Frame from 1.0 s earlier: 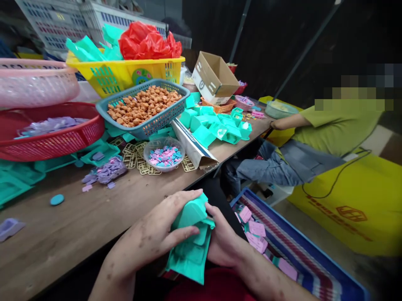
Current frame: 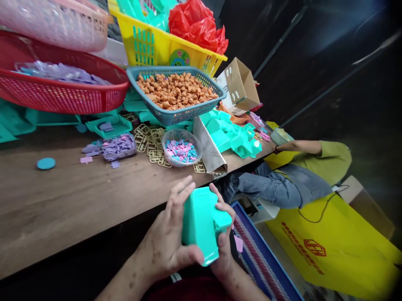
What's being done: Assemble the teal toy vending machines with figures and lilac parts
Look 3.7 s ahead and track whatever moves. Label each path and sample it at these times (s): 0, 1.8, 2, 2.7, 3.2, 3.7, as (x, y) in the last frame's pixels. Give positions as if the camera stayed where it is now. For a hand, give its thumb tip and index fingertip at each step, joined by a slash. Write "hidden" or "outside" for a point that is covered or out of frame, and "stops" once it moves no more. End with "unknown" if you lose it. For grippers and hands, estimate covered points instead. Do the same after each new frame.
teal plastic back half-shell: (200, 226) (194, 222) (192, 222) (195, 221) (199, 218) (204, 226)
teal plastic front half-shell: (220, 217) (216, 219) (215, 219) (216, 219) (219, 218) (217, 205)
left hand: (204, 265)/(191, 185) (215, 272)/(192, 189) (201, 276)/(188, 187) (178, 239)/(192, 189) (190, 221)/(197, 191) (205, 235)/(201, 197)
right hand: (224, 235)/(216, 211) (223, 243)/(213, 192) (222, 243)/(214, 195) unknown

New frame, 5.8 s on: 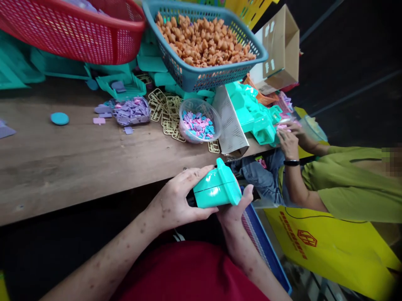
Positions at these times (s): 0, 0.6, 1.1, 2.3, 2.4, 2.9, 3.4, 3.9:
teal plastic back half-shell: (214, 196) (219, 217) (224, 225) (191, 216) (193, 220) (210, 190) (223, 202) (229, 212)
teal plastic front half-shell: (215, 177) (220, 188) (219, 198) (221, 222) (219, 217) (214, 216) (223, 223) (233, 232)
left hand: (215, 209)/(216, 165) (216, 253)/(208, 163) (234, 259)/(215, 186) (206, 202)/(221, 187) (200, 199)/(224, 197) (208, 234)/(213, 184) (222, 260)/(228, 194) (246, 276)/(234, 199)
right hand: (251, 182)/(223, 166) (219, 235)/(233, 179) (265, 237)/(232, 189) (264, 187)/(223, 189) (250, 213)/(213, 195) (209, 241)/(221, 180) (213, 251)/(233, 189) (261, 231)/(231, 191)

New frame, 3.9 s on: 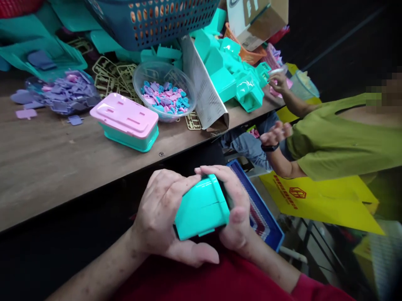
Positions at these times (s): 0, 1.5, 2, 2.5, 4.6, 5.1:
teal plastic back half-shell: (199, 196) (216, 178) (189, 173) (179, 181) hidden (191, 148)
teal plastic front half-shell: (203, 219) (223, 204) (182, 191) (173, 196) hidden (184, 169)
left hand: (223, 261)/(204, 181) (206, 215)/(201, 171) (177, 186)/(179, 158) (177, 191)/(172, 182) unknown
right hand: (233, 213)/(202, 172) (252, 162)/(232, 157) (204, 212)/(194, 167) (187, 216)/(179, 187) unknown

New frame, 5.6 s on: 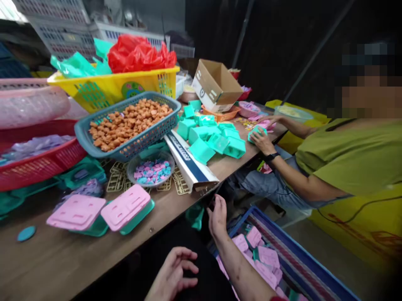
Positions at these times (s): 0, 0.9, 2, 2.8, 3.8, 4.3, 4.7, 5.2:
teal toy vending machine with pink lid: (79, 215) (79, 215) (79, 215) (27, 278) (64, 257) (68, 253) outside outside
teal toy vending machine with pink lid: (128, 210) (128, 210) (128, 210) (125, 235) (99, 235) (80, 242) stops
left hand: (184, 258)/(191, 254) (163, 263)/(172, 267) (43, 273)/(48, 241) outside/(5, 264) (73, 268)/(76, 224) (79, 264)/(75, 226) outside outside
right hand: (218, 194)/(213, 191) (184, 215)/(187, 206) (230, 183)/(246, 169) (125, 252)/(97, 234) (108, 224)/(94, 239) (66, 221)/(53, 220) (105, 149)/(100, 144) (105, 139)/(102, 139)

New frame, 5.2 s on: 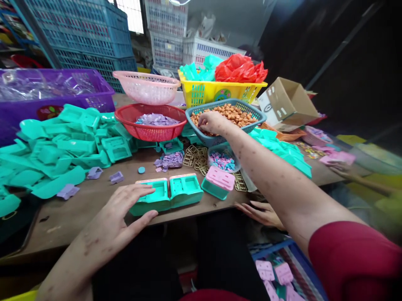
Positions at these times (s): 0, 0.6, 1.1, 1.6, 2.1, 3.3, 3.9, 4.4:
teal toy vending machine with pink lid: (219, 182) (223, 182) (226, 189) (214, 188) stops
small brown toy figure: hidden (260, 145) (241, 191) (228, 188) (197, 208) (156, 191) stops
small brown toy figure: hidden (260, 155) (241, 199) (227, 195) (201, 212) (177, 187) stops
left hand: (153, 213)/(154, 193) (232, 190)/(217, 170) (217, 194)/(231, 175) (184, 154)/(185, 146) (197, 211)/(202, 199) (154, 191)/(153, 188) (148, 196)/(148, 194) (147, 198)/(144, 195)
right hand: (203, 127)/(199, 127) (265, 148)/(265, 146) (251, 192)/(245, 192) (235, 189)/(231, 187) (201, 211)/(200, 204) (222, 123)/(219, 122) (215, 122)/(211, 121) (221, 177)/(218, 179)

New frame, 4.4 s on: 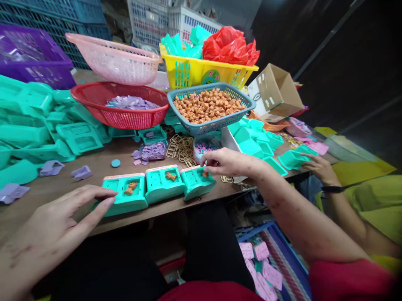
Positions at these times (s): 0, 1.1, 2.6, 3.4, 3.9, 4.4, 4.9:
teal toy vending machine with pink lid: (124, 194) (98, 190) (97, 196) stops
teal toy vending machine with pink lid: (164, 184) (153, 189) (149, 185) stops
teal toy vending machine with pink lid: (197, 181) (186, 180) stops
small brown toy figure: (205, 173) (188, 174) stops
clear plastic window piece: hidden hidden hidden hidden (201, 221) (204, 215) (201, 210)
left hand: (114, 198)/(113, 193) (143, 208)/(146, 174) (145, 104)/(143, 100) (139, 87)/(136, 88) (181, 232)/(210, 212) (198, 229)/(213, 198) (197, 222)/(211, 197)
right hand: (206, 169)/(202, 172) (203, 187)/(197, 176) unknown

